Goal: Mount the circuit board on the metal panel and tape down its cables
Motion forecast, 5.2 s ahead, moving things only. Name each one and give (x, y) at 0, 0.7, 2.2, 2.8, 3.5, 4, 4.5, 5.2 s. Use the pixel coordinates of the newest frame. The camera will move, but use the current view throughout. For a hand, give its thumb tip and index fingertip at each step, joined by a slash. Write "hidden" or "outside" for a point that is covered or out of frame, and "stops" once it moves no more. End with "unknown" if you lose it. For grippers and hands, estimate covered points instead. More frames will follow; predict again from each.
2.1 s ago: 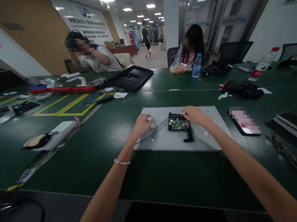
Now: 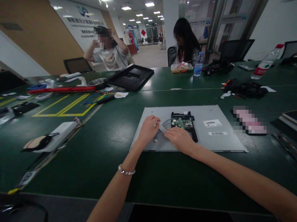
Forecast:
long white tape strip: (162, 128) (162, 129) (162, 129) (162, 131) (161, 129) (155, 126) (156, 127) hidden
small white tape strip: (186, 113) (186, 113) (186, 113) (188, 113) (192, 116) (196, 119) (198, 117) (197, 116)
left hand: (157, 123)/(161, 123) (160, 126)/(163, 125) (162, 130)/(164, 125) (159, 125)/(158, 119) (155, 126)/(159, 123) (150, 122)/(154, 120) (155, 122)/(157, 118) (165, 128)/(165, 123)
right hand: (168, 137)/(165, 137) (167, 137)/(164, 137) (166, 141)/(164, 141) (189, 116)/(186, 112) (187, 113)/(185, 114) (201, 119)/(197, 117) (202, 123)/(198, 116) (202, 123)/(197, 116)

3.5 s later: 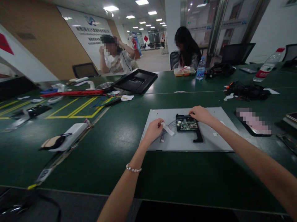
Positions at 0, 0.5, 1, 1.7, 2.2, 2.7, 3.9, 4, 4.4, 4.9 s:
long white tape strip: (168, 129) (162, 126) (163, 126) hidden hidden hidden hidden hidden hidden hidden
left hand: (162, 125)/(165, 123) (157, 122)/(161, 120) (162, 122)/(164, 118) (171, 128)/(171, 123) stops
right hand: (191, 114)/(190, 115) (206, 119)/(201, 118) (207, 123)/(202, 117) (207, 123)/(202, 116) (206, 122)/(201, 116) (206, 123)/(202, 116) (206, 123)/(201, 116) (206, 123)/(201, 116) (204, 119)/(200, 118) (200, 113)/(196, 113)

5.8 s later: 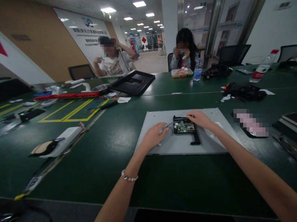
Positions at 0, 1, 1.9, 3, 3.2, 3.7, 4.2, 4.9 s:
small white tape strip: (190, 116) (190, 116) (203, 118) (203, 119) (202, 119) (203, 117) hidden hidden
left hand: (167, 129)/(168, 125) (154, 125)/(158, 124) (181, 135)/(177, 118) (184, 134)/(180, 120) (184, 134)/(180, 120) (184, 133)/(176, 118) (184, 134)/(175, 121) (185, 132)/(176, 117)
right hand: (188, 117)/(185, 118) (190, 115)/(187, 116) (211, 129)/(208, 118) (206, 121)/(201, 119) (205, 120)/(201, 119) (205, 118)/(200, 117) (181, 116)/(179, 117) (182, 117)/(179, 117)

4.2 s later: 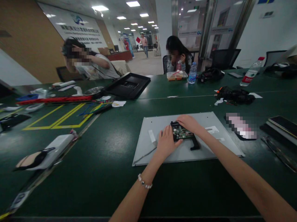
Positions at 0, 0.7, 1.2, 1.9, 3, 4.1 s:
gray metal panel: (182, 138) (182, 138) (182, 138) (182, 138) (182, 138) (123, 142)
long white tape strip: (152, 136) (152, 136) (152, 135) (163, 136) hidden (103, 135)
left hand: (181, 140)/(172, 127) (182, 138)/(173, 124) (151, 131)/(151, 128) (162, 132)/(161, 132) (170, 141)/(168, 137) (142, 169)/(139, 158)
right hand: (178, 122)/(176, 123) (179, 123)/(176, 123) (179, 121)/(176, 119) (174, 148)/(165, 138) (222, 148)/(220, 135) (147, 174)/(142, 158)

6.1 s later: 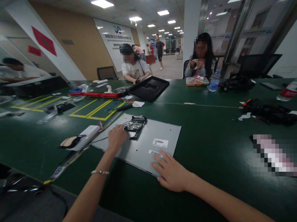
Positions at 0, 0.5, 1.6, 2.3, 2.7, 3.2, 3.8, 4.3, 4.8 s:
gray metal panel: (139, 140) (139, 140) (139, 140) (139, 140) (139, 140) (139, 140) (139, 140) (139, 140) (144, 146)
long white tape strip: (123, 130) (123, 130) (122, 125) (142, 111) stops
left hand: (124, 130)/(126, 127) (147, 116)/(144, 118) (119, 125)/(119, 126) (140, 114)/(141, 113) (142, 117)/(144, 115) (136, 115)/(138, 111) (123, 131)/(122, 130) (128, 133)/(126, 128) (131, 137)/(129, 132)

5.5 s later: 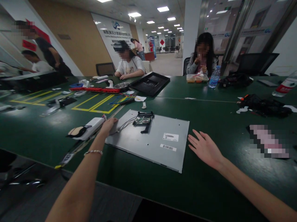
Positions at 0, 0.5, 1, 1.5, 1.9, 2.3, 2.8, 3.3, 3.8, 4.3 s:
gray metal panel: (148, 136) (153, 138) (166, 140) (180, 142) (190, 141) (194, 142) (197, 141) stops
circuit board in black bracket with cables: (143, 120) (143, 120) (143, 120) (143, 120) (143, 120) (143, 120) (143, 120) (184, 126) (197, 134) (198, 136)
left hand: (114, 119)/(117, 120) (120, 120)/(122, 121) (127, 123)/(127, 122) (137, 124)/(137, 123) unknown
right hand: (202, 135)/(194, 129) (209, 133)/(200, 132) (228, 134)/(216, 129) (243, 129)/(232, 126) (248, 129)/(239, 125) (242, 131)/(241, 125) (225, 140)/(226, 130) (224, 141)/(224, 130) (224, 141)/(225, 130) (221, 141)/(219, 130)

